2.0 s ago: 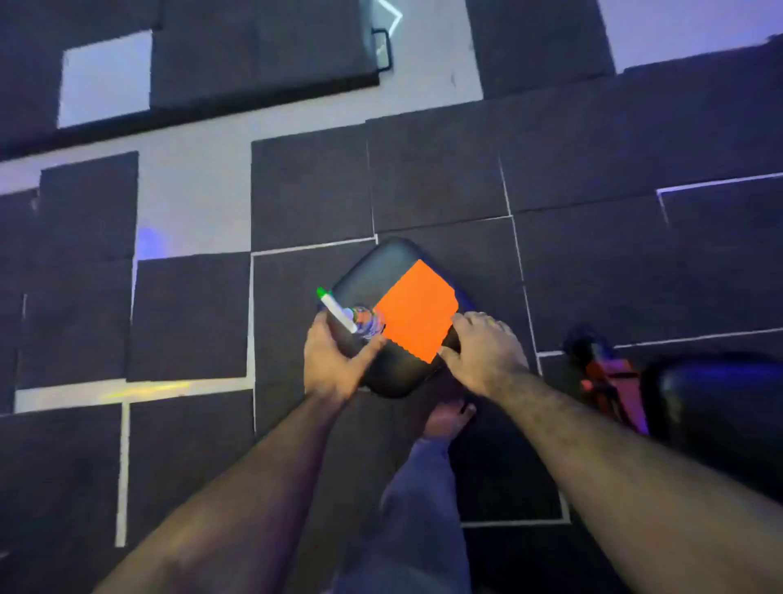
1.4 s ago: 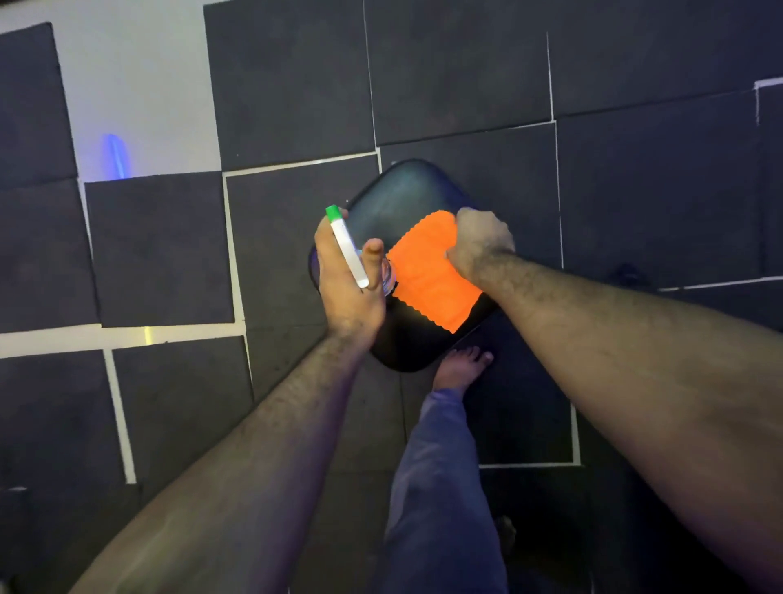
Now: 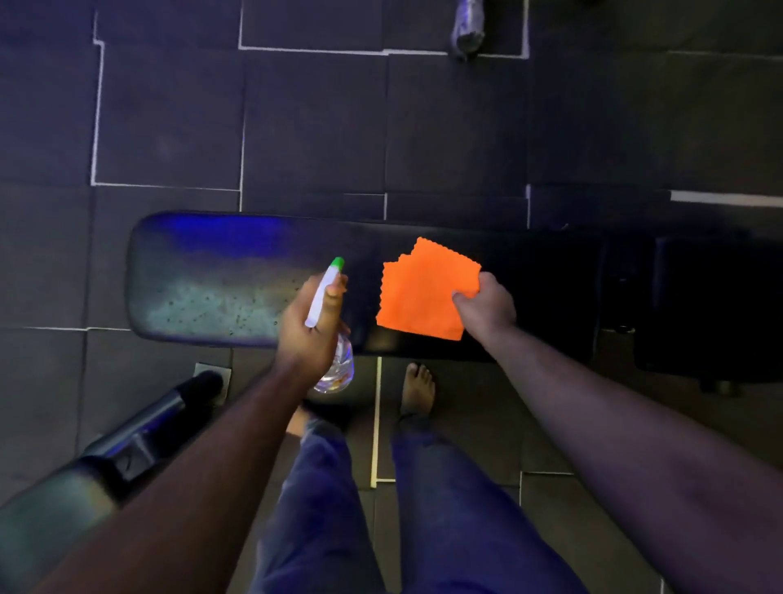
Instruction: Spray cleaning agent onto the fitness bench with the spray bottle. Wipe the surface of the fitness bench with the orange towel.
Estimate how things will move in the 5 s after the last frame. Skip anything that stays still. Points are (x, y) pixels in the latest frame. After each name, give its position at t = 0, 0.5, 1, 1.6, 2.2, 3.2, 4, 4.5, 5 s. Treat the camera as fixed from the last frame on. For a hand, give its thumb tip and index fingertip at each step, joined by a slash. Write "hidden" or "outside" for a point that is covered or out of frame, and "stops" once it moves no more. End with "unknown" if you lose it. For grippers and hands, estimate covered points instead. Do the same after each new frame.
clear spray bottle with white and green nozzle: (332, 343) (235, 409) (170, 398) (162, 402) (204, 376) (317, 351) (433, 261) (458, 267) (458, 267)
orange towel: (426, 290) (426, 289) (426, 289) (426, 289) (426, 289) (417, 295) (457, 347) (266, 357) (89, 288)
left hand: (331, 284)/(345, 282) (208, 314)/(225, 327) (140, 299)/(152, 331) (166, 296)/(171, 337) (218, 275)/(197, 283) (351, 261)/(328, 251) (469, 259)/(452, 192) (263, 365)/(259, 360) (114, 328)/(106, 304)
right hand: (454, 292)/(470, 292) (281, 339)/(270, 287) (255, 324)/(252, 271) (264, 326)/(260, 274) (310, 326)/(311, 278) (430, 288)/(455, 265) (475, 350)/(465, 337) (291, 338)/(276, 330) (241, 299)/(253, 255)

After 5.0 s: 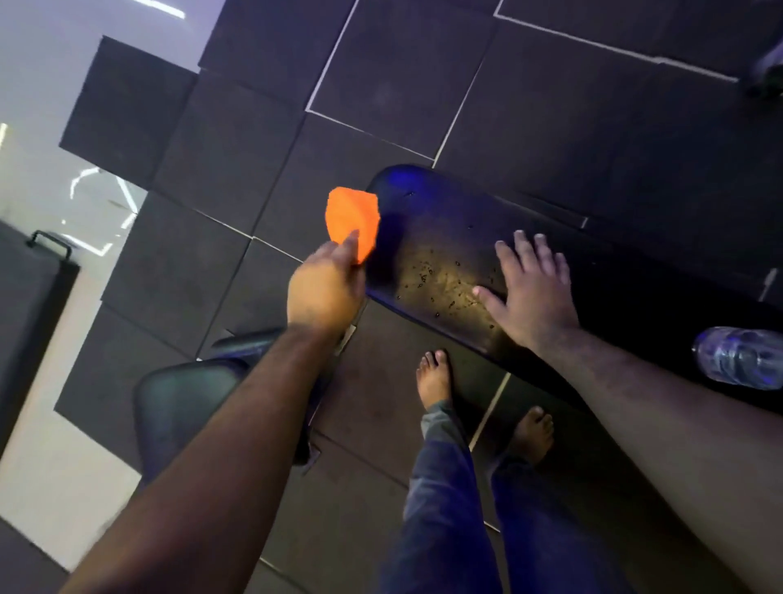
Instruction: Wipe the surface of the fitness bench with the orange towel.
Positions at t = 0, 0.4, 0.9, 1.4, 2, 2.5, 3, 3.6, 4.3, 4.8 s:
orange towel: (352, 220) (385, 263) (395, 263) (389, 240) (422, 201) (459, 208) (490, 253) (511, 303) (616, 342) (656, 363)
left hand: (354, 269)/(352, 240) (411, 266)/(387, 228) (425, 279)/(405, 235) (410, 254)/(391, 208) (461, 202)/(440, 162) (495, 209)/(481, 169) (520, 262)/(516, 214) (541, 321)/(540, 271) (618, 381)/(645, 335) (672, 393)/(683, 337)
right hand: (477, 289)/(502, 246) (487, 290)/(502, 245) (487, 289)/(504, 243) (488, 293)/(505, 245) (489, 288)/(505, 243) (565, 337)/(598, 296) (566, 335)/(598, 296) (586, 369)/(632, 343) (621, 411)/(672, 389) (676, 434)/(708, 409)

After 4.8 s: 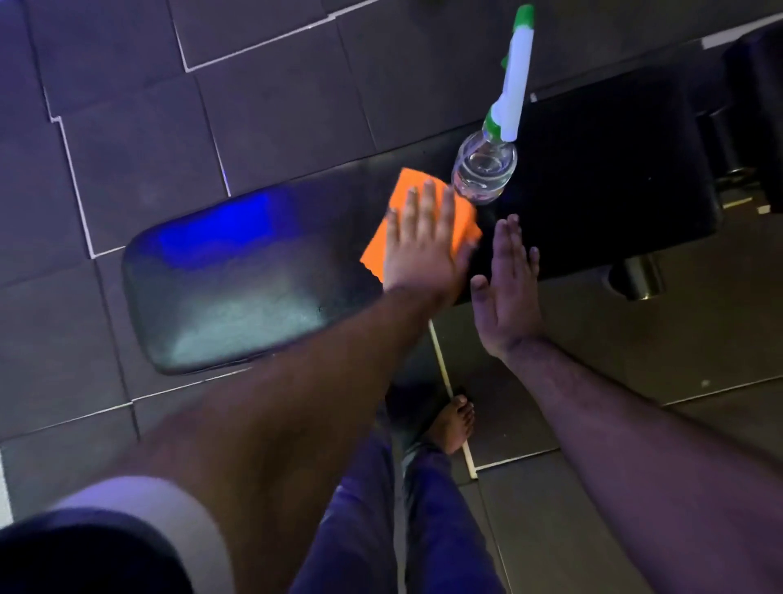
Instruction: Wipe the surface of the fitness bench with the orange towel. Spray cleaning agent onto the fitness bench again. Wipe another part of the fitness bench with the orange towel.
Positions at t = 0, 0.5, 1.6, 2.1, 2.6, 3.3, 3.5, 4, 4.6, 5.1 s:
clear spray bottle with white and green nozzle: (492, 147) (492, 147) (547, 382) (628, 362) (696, 255) (579, 294) (511, 272) (278, 189) (251, 188) (251, 188)
orange towel: (418, 227) (350, 203) (392, 266) (399, 265) (399, 265) (399, 265) (399, 265) (399, 265) (403, 269) (508, 247)
left hand: (469, 238)/(443, 190) (387, 193)/(356, 150) (455, 257)/(453, 209) (527, 248)/(543, 186) (537, 231)/(557, 172) (434, 222)/(421, 176) unknown
right hand: (479, 267)/(504, 227) (484, 238)/(525, 198) (531, 298)/(533, 306) (627, 269)/(634, 283) (693, 160)/(686, 167) (535, 211)/(546, 220) (494, 197)/(485, 186) (348, 260)/(378, 186) (385, 289)/(412, 230) (472, 256)/(512, 215)

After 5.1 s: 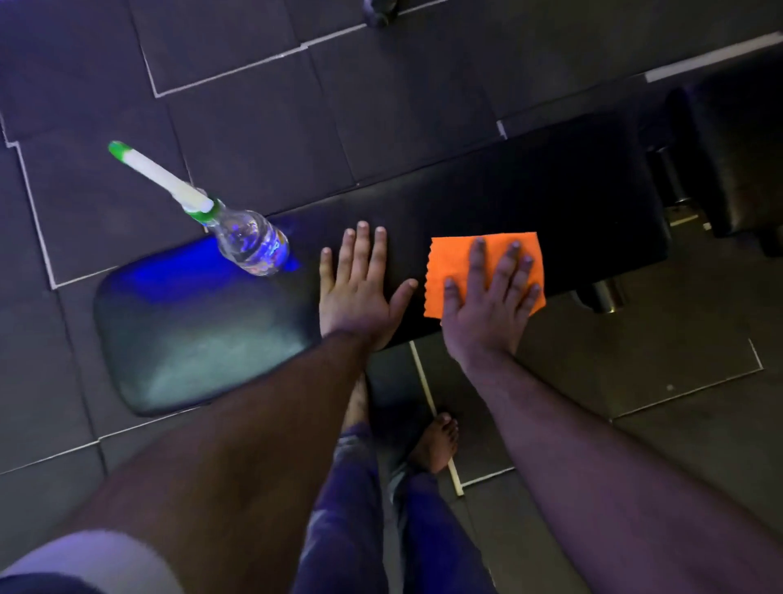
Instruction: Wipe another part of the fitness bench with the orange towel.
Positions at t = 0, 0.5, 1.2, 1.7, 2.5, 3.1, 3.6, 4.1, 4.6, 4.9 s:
clear spray bottle with white and green nozzle: (230, 228) (230, 228) (230, 228) (230, 228) (230, 228) (230, 228) (230, 228) (230, 228) (239, 221) (322, 184)
orange towel: (483, 276) (531, 271) (611, 201) (574, 183) (568, 176) (462, 189) (490, 210) (457, 262) (457, 258) (457, 271)
left hand: (407, 281)/(373, 230) (463, 288)/(446, 226) (456, 290)/(441, 227) (456, 292)/(442, 228) (458, 290)/(443, 228) (382, 240)/(335, 198) (345, 229)/(316, 194) (254, 281)/(248, 302) (232, 193)/(162, 168) (328, 189)/(334, 150)
right hand: (450, 285)/(486, 246) (507, 272)/(548, 243) (591, 190)/(636, 163) (548, 179)/(583, 140) (535, 161)/(576, 129) (428, 184)/(451, 146) (456, 196)/(490, 165) (421, 268)/(443, 223) (417, 303)/(436, 259) (430, 304)/(444, 264)

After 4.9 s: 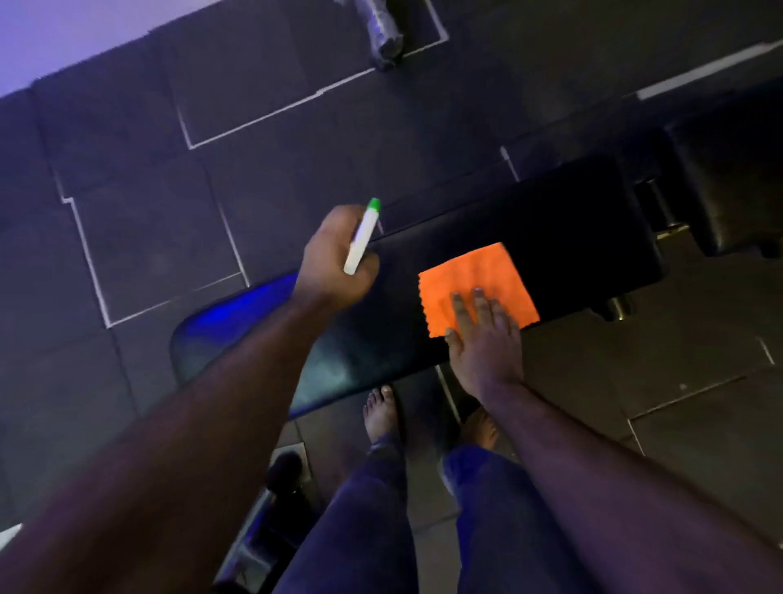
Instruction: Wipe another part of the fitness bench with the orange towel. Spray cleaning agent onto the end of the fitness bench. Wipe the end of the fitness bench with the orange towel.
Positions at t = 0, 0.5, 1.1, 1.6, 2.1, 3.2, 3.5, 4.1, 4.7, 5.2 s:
clear spray bottle with white and green nozzle: (360, 247) (552, 251) (629, 175) (726, 118) (744, 182) (463, 215) (372, 263) (375, 273) hidden hidden
orange towel: (476, 290) (476, 290) (476, 290) (476, 290) (476, 290) (476, 290) (463, 304) (528, 282) (757, 195) (741, 208)
left hand: (368, 255)/(370, 224) (642, 191)/(622, 199) (743, 127)/(698, 143) outside outside (466, 151)/(462, 169) (352, 231)/(331, 215) (466, 288)/(418, 311) (733, 195)/(711, 172) (708, 193)/(692, 156)
right hand: (452, 334)/(461, 298) (661, 253)/(680, 231) (724, 237)/(761, 207) (743, 245)/(776, 214) (746, 258)/(777, 219) (503, 271)/(503, 256) (464, 285)/(490, 258) (552, 257)/(552, 239) outside (704, 228)/(741, 189)

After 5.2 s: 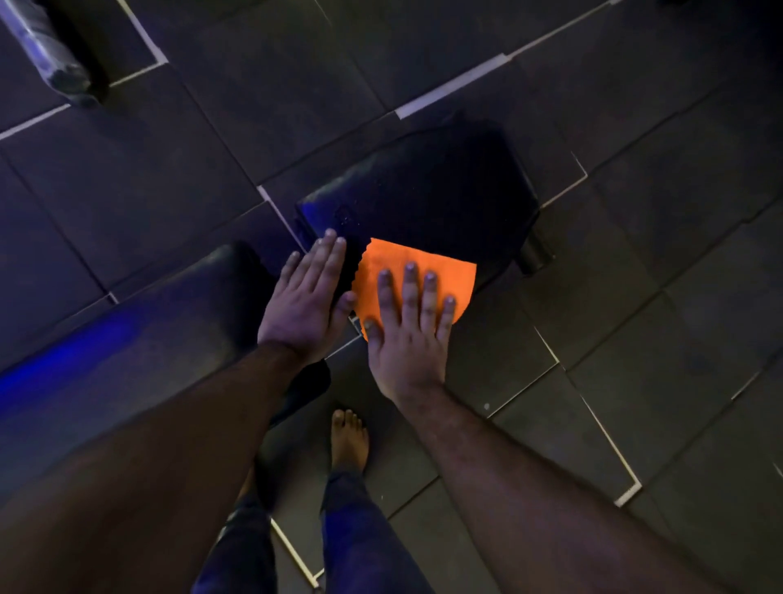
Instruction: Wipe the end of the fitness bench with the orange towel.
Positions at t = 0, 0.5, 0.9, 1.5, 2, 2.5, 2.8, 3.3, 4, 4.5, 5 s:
orange towel: (412, 285) (433, 269) (446, 264) (470, 222) (441, 214) (403, 220) (361, 233) (358, 208) (472, 156) (406, 289) (282, 323)
left hand: (350, 289)/(335, 240) (350, 290)/(341, 244) (350, 291)/(341, 244) (351, 295)/(341, 246) (344, 289)/(342, 246) (275, 261)/(288, 238) (252, 240)/(260, 215) (281, 242)/(281, 218) (362, 245)/(360, 202) (324, 230)/(321, 245) (146, 291)/(191, 294)
right hand: (370, 321)/(391, 274) (395, 287)/(424, 239) (408, 278)/(445, 235) (437, 225)/(471, 184) (401, 216)/(423, 167) (364, 232)/(366, 180) (327, 270)/(316, 215) (314, 223)/(318, 177) (438, 155)/(455, 117) (407, 333)/(382, 277) (284, 354)/(270, 320)

